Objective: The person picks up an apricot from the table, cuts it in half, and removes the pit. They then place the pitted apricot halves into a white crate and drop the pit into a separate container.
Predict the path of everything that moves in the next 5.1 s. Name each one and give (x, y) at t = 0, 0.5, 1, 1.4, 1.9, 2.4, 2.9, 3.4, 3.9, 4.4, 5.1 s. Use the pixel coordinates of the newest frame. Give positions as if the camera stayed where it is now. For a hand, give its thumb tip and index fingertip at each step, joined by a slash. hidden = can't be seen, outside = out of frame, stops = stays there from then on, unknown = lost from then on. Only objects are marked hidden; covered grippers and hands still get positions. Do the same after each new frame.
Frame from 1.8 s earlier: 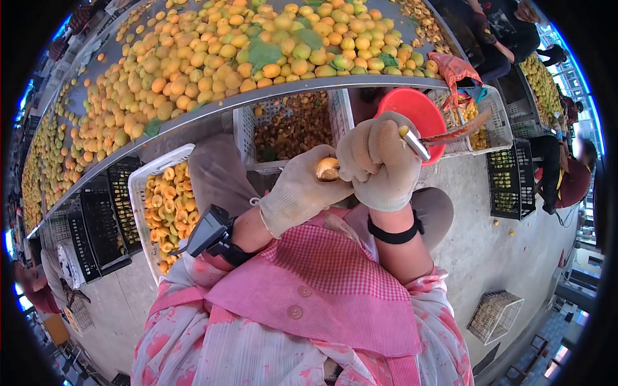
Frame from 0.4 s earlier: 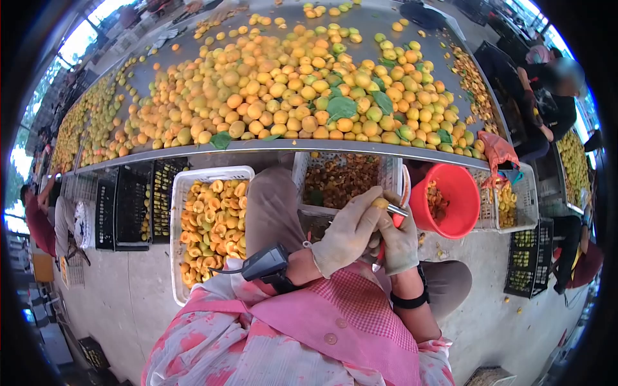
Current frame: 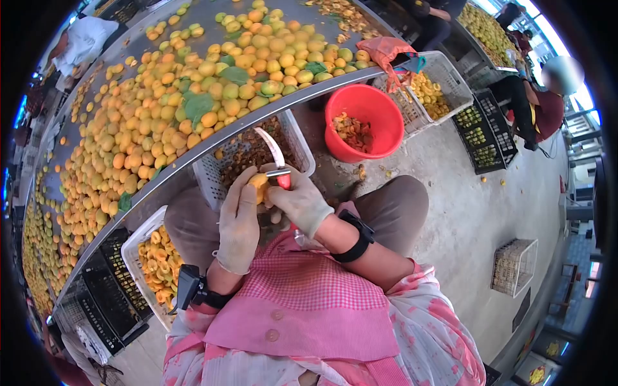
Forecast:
red-handled curved knife: (281, 172) (301, 167) (285, 160) (289, 156) (302, 154) (305, 138) (285, 150) (307, 182) (322, 187) (328, 191) (365, 165)
orange apricot half: (258, 187) (217, 191) hidden hidden hidden hidden hidden hidden hidden hidden hidden
yellow-green apricot: hidden hidden hidden hidden hidden (218, 78) (250, 154) (261, 162) (293, 169) (312, 183) (313, 175)
left hand: (249, 187)/(255, 171) (218, 195)/(220, 180) (139, 257)/(139, 255) (137, 174)/(134, 167) (208, 67)/(196, 56) (225, 88)/(213, 69) (258, 168)/(255, 136) (261, 174)/(270, 146) (286, 178)/(300, 160) (313, 189)/(319, 172) (318, 200)/(322, 152)
right hand: (270, 192)/(264, 175) (287, 173)/(278, 167) (272, 159)/(267, 158) (277, 153)/(272, 153) (292, 152)/(285, 152) (292, 136)/(285, 136) (291, 144)/(274, 140) (303, 193)/(303, 174) (315, 201)/(319, 173) (327, 194)/(332, 172) (378, 165)/(357, 148)

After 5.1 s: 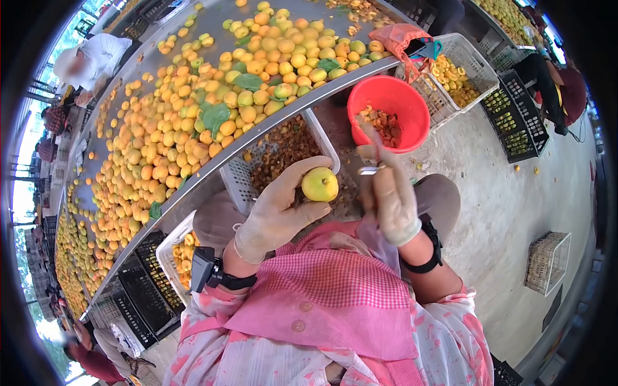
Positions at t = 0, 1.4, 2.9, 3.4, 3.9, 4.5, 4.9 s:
red-handled curved knife: (373, 171) (330, 196) (329, 209) (320, 208) (316, 206) (310, 208) (307, 202)
yellow-green apricot: (320, 184) (311, 189) (296, 196) (289, 198) stops
left hand: (326, 209)/(327, 159) (325, 210)/(319, 170) (303, 211)/(305, 176) (299, 216)/(299, 184) (309, 222)/(290, 174) (300, 218)/(288, 178) (299, 213)/(280, 174)
right hand: (384, 172)/(365, 152) (333, 183)/(305, 181) (317, 225)/(324, 173) (307, 227)/(317, 168) (301, 222)/(307, 168) (293, 223)/(301, 164) (292, 218)/(298, 165)

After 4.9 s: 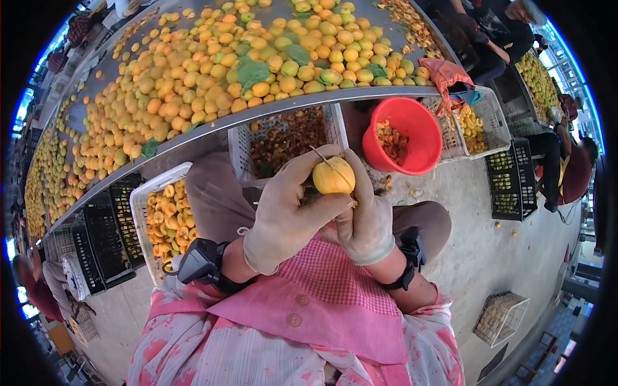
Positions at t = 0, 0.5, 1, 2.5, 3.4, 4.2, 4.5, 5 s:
red-handled curved knife: (350, 189) (343, 186) (339, 195) (331, 191) (320, 212) (326, 220) (286, 221) (247, 239)
yellow-green apricot: (333, 177) (326, 175) (318, 173) (309, 176) (305, 198) (298, 197) (266, 203) (216, 215)
yellow apricot half: hidden hidden hidden hidden hidden (318, 193) (275, 205) (231, 212)
left hand: (340, 197)/(332, 152) (337, 200)/(327, 155) (324, 199)/(323, 163) (322, 198)/(304, 151) (318, 213)/(304, 183) (284, 201)/(303, 188) (258, 202)/(276, 192) (212, 219)/(223, 195)
right hand: (329, 200)/(354, 151) (321, 202)/(345, 151) (320, 203)/(341, 153) (315, 202)/(333, 151) (303, 229)/(295, 180) (305, 219)/(298, 173) (269, 224)/(264, 194) (226, 234)/(225, 187)

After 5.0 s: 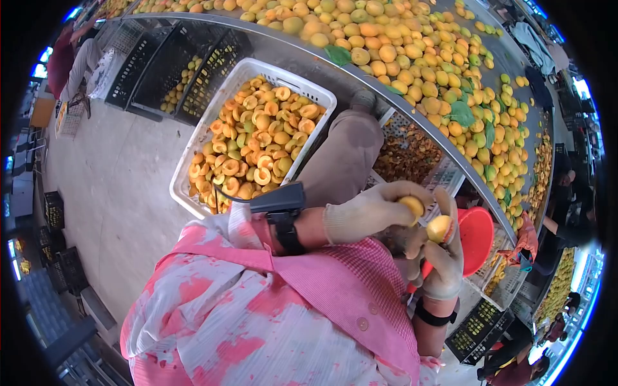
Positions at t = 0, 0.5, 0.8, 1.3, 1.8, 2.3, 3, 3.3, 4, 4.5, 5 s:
red-handled curved knife: (432, 259) (390, 227) (422, 251) (503, 332) (516, 379) (524, 365) (522, 367) (504, 297) (511, 305) (511, 311) (502, 285)
yellow-green apricot: (411, 208) (348, 186) (359, 166) (375, 136) (424, 201) (427, 199) (440, 215) (444, 220) (444, 240) (446, 247) (433, 252)
yellow apricot half: (438, 229) (321, 183) hidden hidden hidden hidden hidden hidden hidden hidden hidden
left hand: (414, 212)/(429, 200) (341, 205)/(353, 190) (287, 138)/(278, 131) (377, 140)/(383, 127) (426, 202)/(434, 193) (428, 205)/(435, 192) (436, 231)/(445, 205) (439, 236)/(451, 214) (443, 258)/(451, 239) (451, 272)/(456, 252) (436, 276)/(437, 258)
right hand: (436, 247)/(435, 198) (378, 231)/(371, 170) (440, 224)/(413, 175) (541, 306)/(518, 325) outside (513, 371)/(480, 382) (527, 363)/(496, 376) (525, 296)/(499, 293) (519, 281)/(496, 290) (520, 292)/(494, 298) (480, 267)/(477, 268)

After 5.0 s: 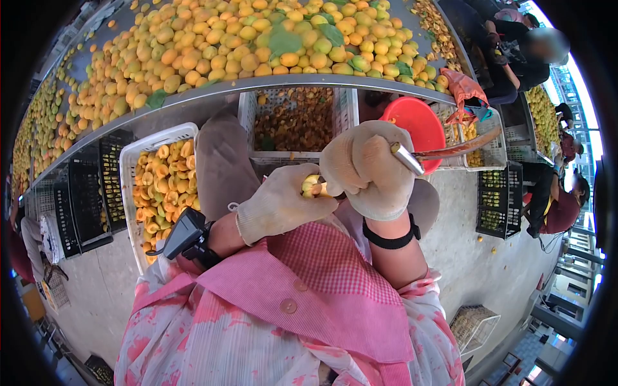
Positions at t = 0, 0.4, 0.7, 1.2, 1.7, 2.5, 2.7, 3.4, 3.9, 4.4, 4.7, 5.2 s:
red-handled curved knife: (406, 158) (403, 142) (396, 138) (405, 148) (399, 143) (330, 152) (317, 153) (298, 148) (294, 132) (342, 154) (351, 146) (378, 144)
yellow-green apricot: (314, 186) (318, 197) (318, 210) (319, 209) (321, 203) (294, 149) (282, 152) hidden hidden hidden hidden hidden
left hand: (334, 207)/(329, 187) (329, 223)/(329, 204) (325, 233)/(325, 208) (326, 241)/(333, 214) (336, 238)/(345, 207) (300, 162)/(303, 136) (285, 165)/(286, 144) (167, 139)/(169, 139) (188, 147)/(187, 148) (177, 114)/(180, 112) (233, 78)/(239, 76) (339, 45)/(339, 38)
right hand: (344, 165)/(345, 169) (366, 132)/(378, 166) (375, 120)/(384, 158) (401, 129)/(389, 172) (403, 116)/(393, 158) (306, 159)/(297, 157) (295, 157)/(289, 151) (282, 143)/(275, 136) (279, 132)/(274, 127) (331, 144)/(329, 138) (345, 135)/(338, 131) (378, 134)/(365, 127)

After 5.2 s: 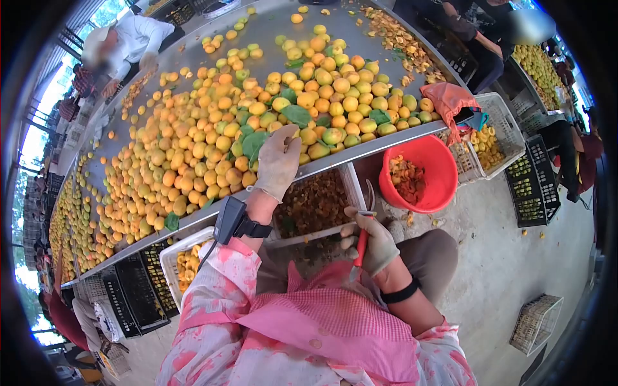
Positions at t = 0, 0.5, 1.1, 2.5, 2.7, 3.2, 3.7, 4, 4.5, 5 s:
red-handled curved knife: (365, 226) (377, 201) (346, 228) (339, 273) (341, 279) (336, 279) (338, 282) (330, 284) (328, 276) (323, 280)
orange-yellow apricot: hidden (306, 99) (310, 219) (301, 259) (304, 261) (315, 273) (316, 273) (313, 274) (309, 264) (300, 269)
left hand: (296, 140)/(294, 130) (310, 110)/(303, 92) (311, 232)/(322, 205) (309, 273)/(310, 244) (314, 277)/(316, 246) (323, 292)/(324, 261) (323, 287)/(320, 258) (323, 293)/(323, 264) (315, 279)/(305, 247) (300, 288)/(301, 249)
right hand: (361, 217)/(349, 211) (379, 190)/(358, 196) (357, 231)/(338, 195) (356, 265)/(328, 289) (336, 285)/(333, 244) (325, 293)/(339, 247) (322, 297)/(337, 244) (318, 297)/(335, 243) (313, 288)/(329, 240) (307, 291)/(321, 241)

